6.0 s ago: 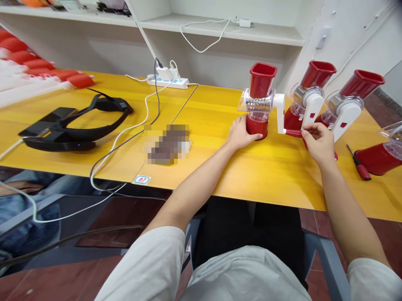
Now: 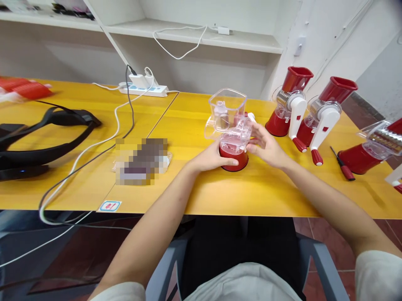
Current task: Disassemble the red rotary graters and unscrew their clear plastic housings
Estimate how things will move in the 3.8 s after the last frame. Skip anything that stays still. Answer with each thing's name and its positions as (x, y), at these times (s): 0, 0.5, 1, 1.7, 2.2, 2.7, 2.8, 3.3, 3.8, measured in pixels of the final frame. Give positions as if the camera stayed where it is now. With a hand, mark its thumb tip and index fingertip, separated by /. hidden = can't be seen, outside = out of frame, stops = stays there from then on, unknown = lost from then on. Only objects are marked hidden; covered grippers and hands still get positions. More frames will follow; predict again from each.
red grater base: (234, 158) (240, 166) (241, 166) (240, 163) (240, 163) (233, 141) (232, 136) (243, 127) (243, 127)
clear plastic housing: (228, 122) (240, 127) (241, 127) (211, 120) (206, 128) (199, 121) (197, 120) (202, 115) (202, 115)
white crank with red grip: (296, 119) (296, 119) (296, 119) (296, 119) (296, 119) (296, 119) (296, 119) (298, 107) (314, 115)
red food pusher: (296, 79) (296, 79) (296, 79) (296, 79) (296, 79) (296, 79) (296, 79) (296, 79) (311, 64)
left hand: (239, 165)/(238, 136) (247, 174)/(248, 139) (252, 165)/(246, 137) (212, 141)/(200, 106) (213, 141)/(201, 121) unknown
right hand: (244, 142)/(243, 120) (226, 146)/(247, 100) (230, 143)/(240, 104) (213, 132)/(205, 100) (253, 155)/(250, 130) (232, 143)/(235, 126) (233, 135)/(235, 123) (286, 110)/(310, 85) (295, 121)/(319, 91)

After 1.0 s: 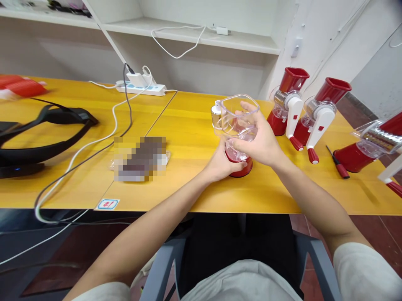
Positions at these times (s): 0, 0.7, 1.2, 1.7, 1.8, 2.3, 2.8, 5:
red grater base: (239, 164) (238, 161) (238, 161) (231, 140) (230, 134) (242, 126) stops
clear plastic housing: (239, 125) (209, 117) (204, 126) (197, 120) (196, 119) (202, 114) stops
red grater base: (276, 123) (276, 123) (276, 123) (276, 123) (276, 123) (276, 123) (272, 125) (242, 171)
clear plastic housing: (283, 99) (283, 99) (283, 99) (283, 99) (283, 99) (285, 96) (289, 93) (239, 132)
metal grater drum: (281, 100) (281, 100) (281, 100) (281, 100) (281, 100) (282, 98) (287, 98) (238, 142)
white crank with red grip: (293, 118) (293, 118) (293, 118) (293, 118) (293, 118) (294, 107) (310, 114) (271, 153)
red food pusher: (293, 80) (293, 80) (293, 80) (293, 80) (293, 80) (293, 80) (308, 65) (281, 122)
left hand: (250, 163)/(244, 136) (211, 139)/(198, 105) (212, 139)/(200, 120) unknown
right hand: (229, 140)/(238, 103) (211, 130)/(204, 98) (251, 153)/(248, 129) (230, 142)/(233, 125) (231, 133)/(233, 122) (283, 109)/(307, 86) (292, 120)/(315, 91) (271, 115)/(275, 114)

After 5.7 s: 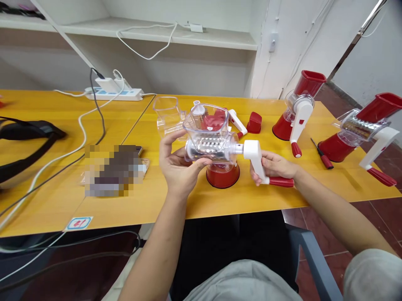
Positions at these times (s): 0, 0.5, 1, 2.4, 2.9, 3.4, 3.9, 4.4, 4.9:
red grater base: (223, 174) (223, 174) (223, 174) (222, 174) (232, 172) (220, 170) (191, 150) (191, 140) (191, 140)
clear plastic housing: (212, 138) (211, 139) (211, 139) (211, 139) (223, 134) (262, 102) (238, 137) (251, 126) (251, 126)
metal grater drum: (209, 148) (158, 146) hidden (242, 101) stops
white crank with red grip: (258, 165) (264, 140) (258, 124) (263, 123) stops
red grater base: (283, 128) (283, 128) (283, 128) (283, 128) (283, 128) (283, 128) (283, 128) (283, 128) (288, 154)
clear plastic housing: (296, 102) (296, 102) (296, 102) (296, 102) (296, 102) (296, 102) (296, 102) (302, 103) (308, 131)
metal grater drum: (294, 104) (294, 104) (294, 104) (294, 104) (294, 104) (294, 104) (294, 104) (297, 105) (303, 133)
white crank with red grip: (300, 121) (300, 121) (300, 121) (300, 121) (300, 121) (300, 121) (300, 121) (297, 129) (323, 157)
red food pusher: (310, 84) (310, 84) (310, 84) (310, 84) (310, 84) (310, 84) (310, 84) (310, 84) (321, 109)
left hand: (214, 163)/(183, 135) (140, 147)/(137, 143) unknown
right hand: (262, 160)/(249, 165) (255, 141)/(259, 138) (250, 113)/(255, 110) (248, 125)/(235, 114) (210, 154)/(221, 124) (255, 121)/(257, 86) (235, 145)/(241, 123) (290, 108)/(325, 80) (307, 148)/(323, 116)

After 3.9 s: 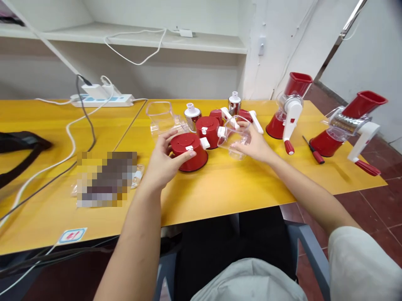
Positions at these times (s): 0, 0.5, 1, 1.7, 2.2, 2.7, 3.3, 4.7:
red grater base: (189, 151) (188, 142) stops
clear plastic housing: (235, 137) (246, 126) stops
red grater base: (276, 126) (276, 126) (284, 152) (235, 182) stops
clear plastic housing: (287, 102) (294, 102) (302, 128) (234, 162) (232, 148) (229, 148) (227, 146) (224, 142)
metal grater drum: (285, 104) (290, 104) (298, 130) (233, 165) (232, 157) (230, 157) (228, 156) (196, 154)
white crank with red grip: (291, 120) (291, 127) (316, 153) (289, 155) (263, 158) (263, 158) (263, 158) (284, 151)
red food pusher: (298, 84) (298, 84) (313, 108) (237, 136) (282, 95) (268, 119) stops
left hand: (198, 153)/(181, 132) (199, 146)/(168, 122) (284, 161)/(267, 125) (251, 164)/(235, 130) (241, 165)/(225, 132) (238, 169)/(225, 143) (223, 162)/(211, 169) (172, 145)/(183, 150)
right hand: (232, 145)/(236, 123) (283, 108)/(314, 80) (301, 145)/(314, 114) (231, 157)/(230, 158) (287, 81)/(280, 89) (265, 113)/(267, 117) (273, 123)/(266, 133) (281, 145)/(270, 153)

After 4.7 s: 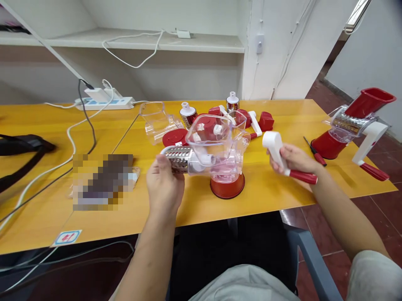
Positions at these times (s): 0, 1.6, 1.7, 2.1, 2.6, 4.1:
red grater base: (227, 184) (222, 180) (224, 179) (220, 185) (220, 184) (220, 149)
clear plastic housing: (217, 148) (217, 148) (217, 148) (212, 146) (210, 146) (275, 133)
metal grater drum: (182, 159) (266, 137) (263, 127) stops
white crank with red grip: (278, 155) (275, 123) stops
left hand: (157, 150)/(173, 154) (237, 186)/(212, 165) (240, 184)/(216, 163) (226, 191)/(216, 157) (232, 182)/(219, 160) (226, 154)/(216, 129)
right hand: (276, 148)/(267, 156) (266, 133)/(270, 121) (265, 133)/(268, 123) (225, 176)/(225, 120) (188, 162)/(205, 110) (275, 145)/(289, 128)

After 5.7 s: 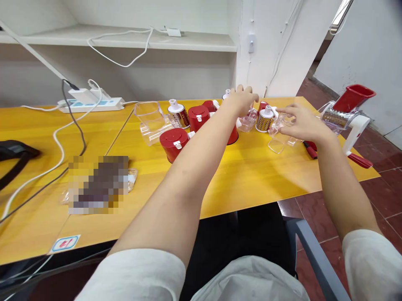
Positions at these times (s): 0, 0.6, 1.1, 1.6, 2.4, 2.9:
clear plastic housing: (153, 123) (153, 123) (151, 123) (195, 131) (259, 143) (258, 135)
red grater base: (174, 144) (174, 144) (174, 144) (174, 144) (184, 146) (173, 128)
clear plastic housing: (247, 118) (236, 55) (242, 103) (240, 105) stops
red grater base: (232, 135) (232, 135) (232, 135) (232, 135) (232, 135) (218, 133)
left hand: (258, 110)/(255, 102) (229, 90)/(221, 71) (169, 103)/(149, 94) unknown
right hand: (275, 131)/(273, 112) (240, 66)/(248, 32) (237, 103)/(250, 85) (237, 102)/(249, 86) (255, 151)/(254, 122) (178, 127)/(191, 99)

